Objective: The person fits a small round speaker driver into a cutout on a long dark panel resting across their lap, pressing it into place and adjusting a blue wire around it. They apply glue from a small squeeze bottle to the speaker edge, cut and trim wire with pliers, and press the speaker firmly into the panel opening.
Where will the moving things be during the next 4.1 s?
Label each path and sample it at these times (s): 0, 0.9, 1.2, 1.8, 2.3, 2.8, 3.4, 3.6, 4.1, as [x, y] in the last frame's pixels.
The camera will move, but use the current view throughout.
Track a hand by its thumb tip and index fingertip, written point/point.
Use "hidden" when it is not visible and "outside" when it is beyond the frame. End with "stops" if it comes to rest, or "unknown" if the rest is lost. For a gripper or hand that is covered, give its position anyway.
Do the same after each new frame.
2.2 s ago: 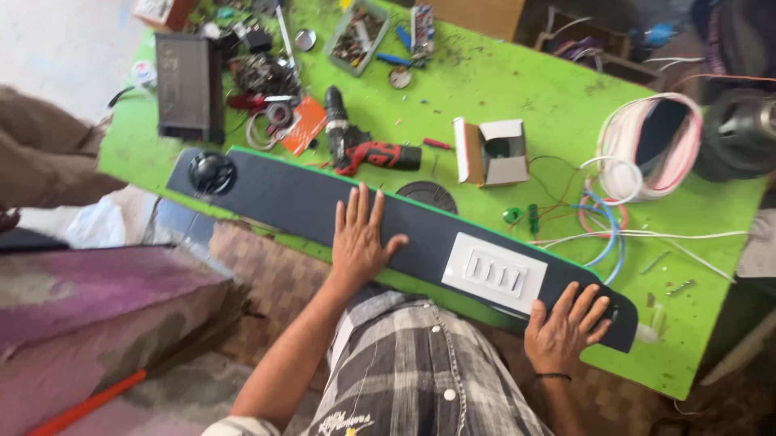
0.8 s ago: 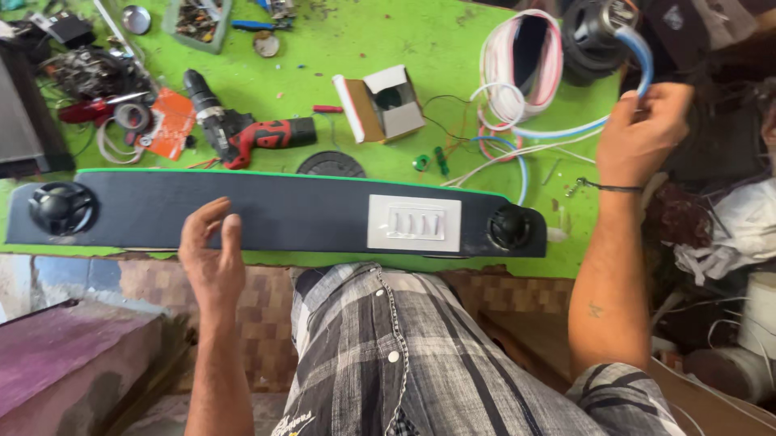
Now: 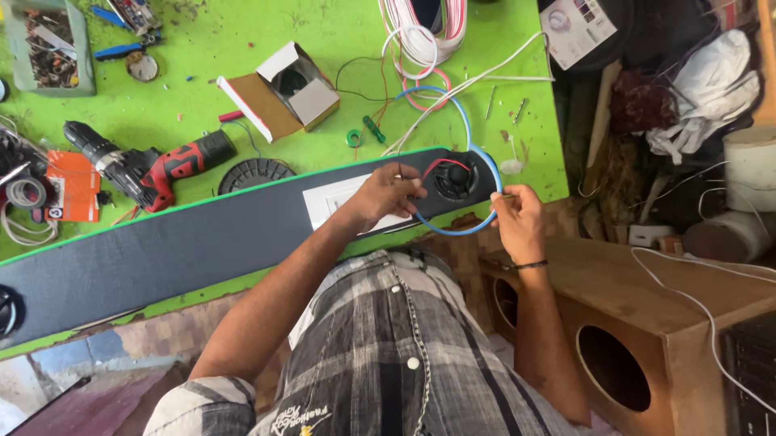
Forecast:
blue flexible LED strip with red and black leads: [496, 208] [492, 180] [498, 187] [486, 208] [477, 224] [470, 217] hidden hidden hidden
left hand: [418, 182]/[419, 179] [412, 180]/[413, 184] [407, 202]/[408, 197] [446, 223]/[441, 222] [433, 214]/[427, 199] stops
right hand: [492, 192]/[498, 190] [466, 196]/[470, 175] [456, 237]/[450, 225] [459, 234]/[460, 222] [465, 218]/[466, 212] [463, 210]/[467, 206] stops

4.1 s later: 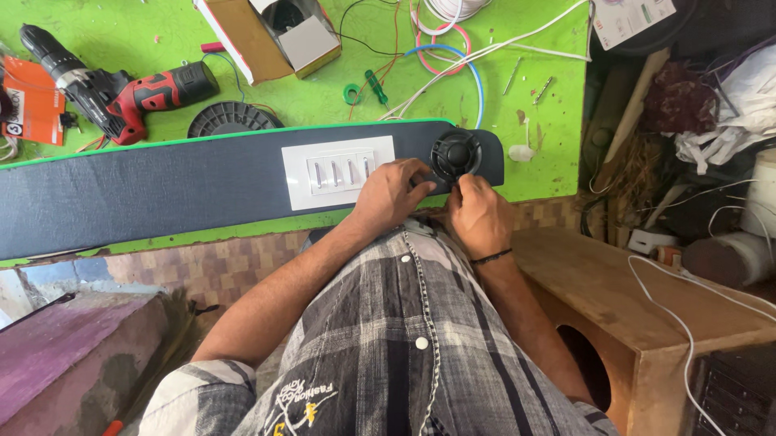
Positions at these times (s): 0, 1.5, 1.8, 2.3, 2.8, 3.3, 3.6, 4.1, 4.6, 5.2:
blue flexible LED strip with red and black leads: hidden hidden hidden hidden hidden [464, 218] [554, 210] [581, 189] [588, 178] [579, 169]
left hand: [432, 188]/[425, 175] [431, 193]/[435, 177] [427, 189]/[432, 173] [435, 191]/[435, 173] [437, 190]/[436, 176] [450, 208]/[447, 199] [438, 207]/[446, 197] [444, 195]/[462, 187] [454, 196]/[459, 193] [434, 194]/[445, 190]
right hand: [456, 192]/[462, 190] [455, 184]/[461, 182] [451, 188]/[456, 184] [446, 186]/[451, 183] [450, 192]/[459, 179] [460, 202]/[453, 217] [532, 226]/[528, 224] [555, 202]/[553, 199] [552, 199]/[553, 197] [533, 202]/[534, 198]

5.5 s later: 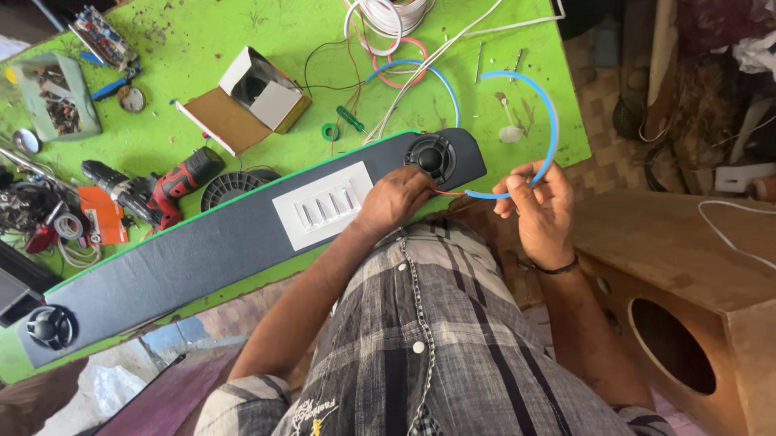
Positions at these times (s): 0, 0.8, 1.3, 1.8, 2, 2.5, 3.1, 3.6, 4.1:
blue flexible LED strip with red and black leads: [554, 131] [553, 138] [536, 141] [514, 137] [504, 139] [503, 134] [498, 128] [494, 141] [493, 144]
left hand: [430, 193]/[429, 186] [438, 208]/[442, 195] [439, 210]/[443, 194] [430, 199]/[431, 195] [429, 206]/[435, 188] [428, 199]/[429, 193] [420, 194]/[420, 188] [429, 203]/[429, 193] [427, 202]/[425, 191]
right hand: [513, 180]/[516, 173] [515, 178]/[518, 172] [505, 179]/[507, 173] [486, 176]/[487, 171] [482, 172]/[481, 166] [473, 172]/[475, 168] [464, 176]/[470, 168] [464, 185]/[470, 174] [461, 182]/[468, 173]

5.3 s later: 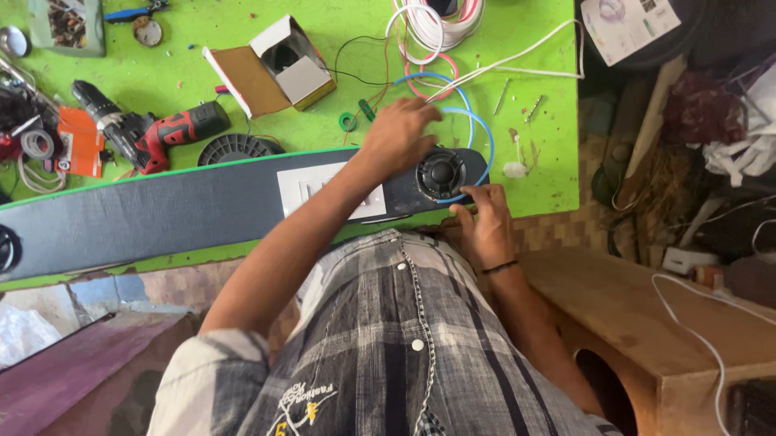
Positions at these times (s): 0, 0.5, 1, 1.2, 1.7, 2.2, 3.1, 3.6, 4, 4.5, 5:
blue flexible LED strip with red and black leads: [491, 151] [489, 154] [491, 152] [470, 155] [465, 152] [449, 150] [455, 151] stops
left hand: [434, 142]/[438, 118] [467, 131]/[472, 102] [499, 129]/[495, 118] [455, 120]/[445, 113] [412, 152]/[405, 148] [415, 194]/[419, 190] [416, 206]/[423, 195] [418, 207]/[426, 200] [428, 208]/[427, 200] [433, 211]/[427, 201] [434, 214]/[431, 205]
right hand: [455, 207]/[466, 190] [454, 203]/[461, 191] [457, 204]/[462, 191] [454, 205]/[461, 193] [458, 203]/[469, 170] [456, 209]/[467, 201] [459, 213]/[466, 194] [454, 215]/[464, 206] [450, 214]/[459, 209] [438, 221]/[461, 205] [450, 218]/[462, 211]

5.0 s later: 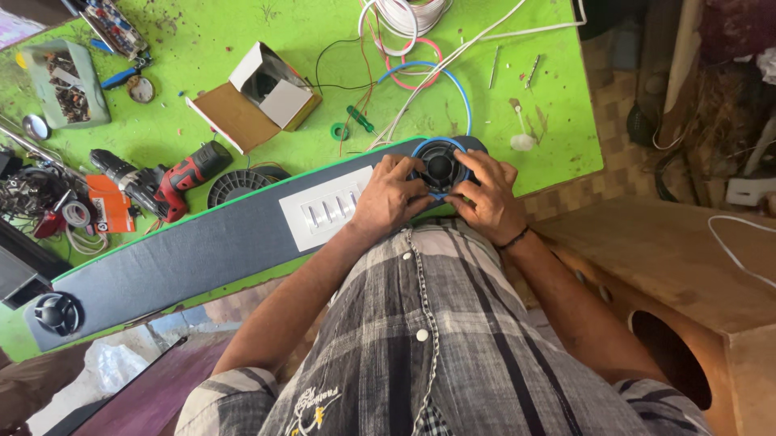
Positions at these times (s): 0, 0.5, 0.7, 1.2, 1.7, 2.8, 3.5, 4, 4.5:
left hand: [429, 204]/[424, 196] [421, 196]/[423, 167] [420, 197]/[424, 143] [425, 211]/[412, 144] [424, 203]/[423, 190] [431, 207]/[421, 194] [413, 197]/[418, 180] [412, 197]/[411, 180] [408, 196]/[412, 185]

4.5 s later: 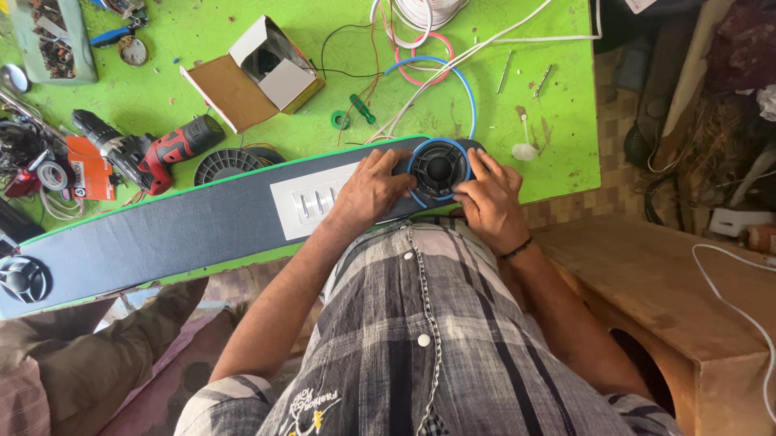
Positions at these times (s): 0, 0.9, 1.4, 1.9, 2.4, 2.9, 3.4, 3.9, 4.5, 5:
blue flexible LED strip with red and black leads: [439, 139] [443, 140] [448, 140] [459, 126] [461, 121] [469, 135] [475, 135] [480, 131] stops
left hand: [408, 197]/[414, 185] [410, 185]/[413, 168] [446, 207]/[456, 148] [438, 209]/[428, 191] [436, 207]/[426, 200] [430, 206]/[425, 198] [424, 204]/[422, 197] [436, 209]/[426, 199] [434, 208]/[427, 191] [434, 207]/[431, 197]

